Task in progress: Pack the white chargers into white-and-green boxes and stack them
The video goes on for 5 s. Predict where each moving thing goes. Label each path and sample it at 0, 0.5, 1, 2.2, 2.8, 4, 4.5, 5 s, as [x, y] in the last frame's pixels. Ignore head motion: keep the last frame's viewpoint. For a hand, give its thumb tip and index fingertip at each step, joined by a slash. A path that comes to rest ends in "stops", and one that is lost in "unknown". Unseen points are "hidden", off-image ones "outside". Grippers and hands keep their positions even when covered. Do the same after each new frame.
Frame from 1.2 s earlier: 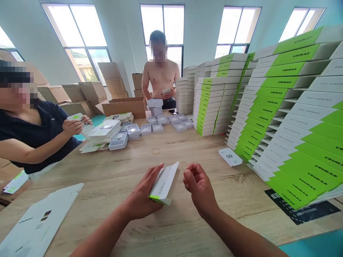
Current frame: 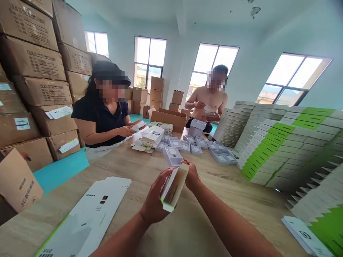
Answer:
white-and-green charger box: [175, 186] [204, 238] outside outside hidden [268, 194] [289, 119] hidden
left hand: [175, 199]/[173, 171] [198, 249]/[209, 210] outside outside outside outside unknown
right hand: [181, 158]/[179, 158] outside outside outside outside [285, 219]/[285, 193] [275, 127]/[276, 128] [224, 220]/[221, 220]

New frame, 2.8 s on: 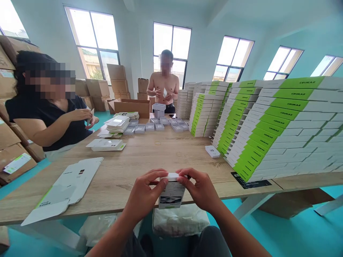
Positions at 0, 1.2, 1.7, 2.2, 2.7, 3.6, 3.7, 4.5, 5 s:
white-and-green charger box: [171, 191] [184, 134] [198, 91] hidden hidden hidden hidden hidden hidden
white-and-green charger box: [107, 145] [107, 145] [107, 145] [107, 145] [117, 144] [148, 169] [151, 168] [145, 149] [156, 154]
small white instruction card: [212, 151] [212, 151] [212, 151] [212, 151] [212, 151] [210, 148] [210, 148] [189, 145] hidden
left hand: [168, 179]/[170, 175] [180, 173]/[187, 170] unknown
right hand: [179, 178]/[177, 179] [190, 142]/[191, 130] [193, 98]/[194, 98] [170, 157]/[170, 160] [171, 157]/[169, 160] [207, 152]/[209, 151] [206, 151]/[209, 149] [193, 141]/[191, 145] [165, 141]/[165, 143]

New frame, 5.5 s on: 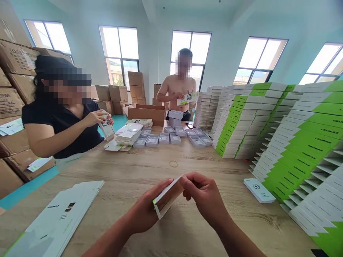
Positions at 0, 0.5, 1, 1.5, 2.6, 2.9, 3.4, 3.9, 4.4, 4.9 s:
white-and-green charger box: [169, 196] [175, 197] [165, 186] [169, 192] [178, 215] outside outside outside outside outside
plastic tray with white charger: [175, 138] [174, 139] [191, 174] [206, 187] [178, 232] outside outside hidden hidden hidden
left hand: [169, 207]/[174, 181] [165, 195]/[169, 179] [161, 195]/[165, 179] [161, 201]/[168, 184] [174, 252]/[187, 221] outside/[169, 234] outside outside outside outside
right hand: [182, 178]/[179, 186] [173, 146]/[175, 143] [192, 183]/[187, 173] [214, 205]/[210, 181] outside/[224, 221] outside/[226, 245] outside outside outside outside

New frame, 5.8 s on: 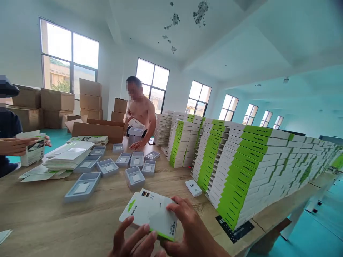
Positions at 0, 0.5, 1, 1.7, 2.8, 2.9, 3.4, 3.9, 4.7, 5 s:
white-and-green charger box: [151, 213] [182, 116] hidden hidden hidden hidden hidden hidden hidden hidden
right hand: [167, 244]/[167, 211] [179, 114]/[185, 114] [143, 212]/[142, 206] [158, 200]/[158, 202] outside outside/[132, 255] outside outside outside outside

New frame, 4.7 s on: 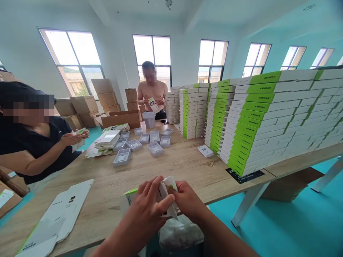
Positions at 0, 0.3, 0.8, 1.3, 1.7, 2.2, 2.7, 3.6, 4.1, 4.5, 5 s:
white-and-green charger box: [156, 200] [163, 209] [159, 193] [156, 199] [155, 202] [156, 203] [153, 192] [141, 170] [144, 168] [144, 166] [138, 159]
small white instruction card: [205, 151] [205, 151] [205, 151] [205, 151] [205, 151] [205, 151] [205, 151] [206, 149] [206, 152] [190, 150] [157, 153]
left hand: [163, 209]/[172, 197] [158, 206]/[163, 206] [152, 202]/[172, 190] [152, 206]/[155, 200] [148, 211]/[153, 201] [150, 215]/[155, 205] [140, 204]/[143, 192] [144, 169]/[143, 163] [144, 168]/[142, 163] [141, 168]/[140, 162] [133, 165]/[132, 159]
right hand: [163, 188]/[164, 198] [162, 194]/[165, 213] [173, 189]/[169, 188] [167, 193]/[164, 203] [167, 196]/[169, 194] [165, 198]/[161, 200] [164, 198]/[160, 186] [189, 153]/[189, 152] [201, 155]/[202, 152] [185, 148]/[188, 153] [155, 151]/[156, 156]

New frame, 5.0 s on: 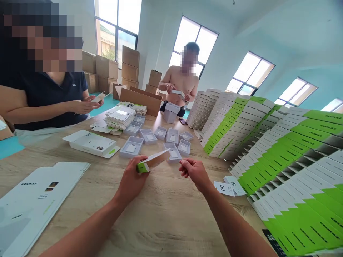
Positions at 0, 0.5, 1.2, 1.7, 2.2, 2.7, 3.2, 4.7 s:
white-and-green charger box: [154, 161] [142, 153] [150, 160] [172, 187] outside outside outside [259, 87]
plastic tray with white charger: [173, 151] [170, 157] [175, 175] [187, 197] [186, 234] outside hidden hidden
left hand: [147, 169]/[147, 159] [143, 159]/[137, 152] [143, 167]/[145, 154] [154, 187]/[166, 174] outside/[164, 225] outside outside unknown
right hand: [179, 160]/[175, 165] [178, 166]/[173, 162] [184, 184]/[172, 162] [188, 214]/[195, 180] outside/[212, 234] outside outside [253, 97]/[260, 95]

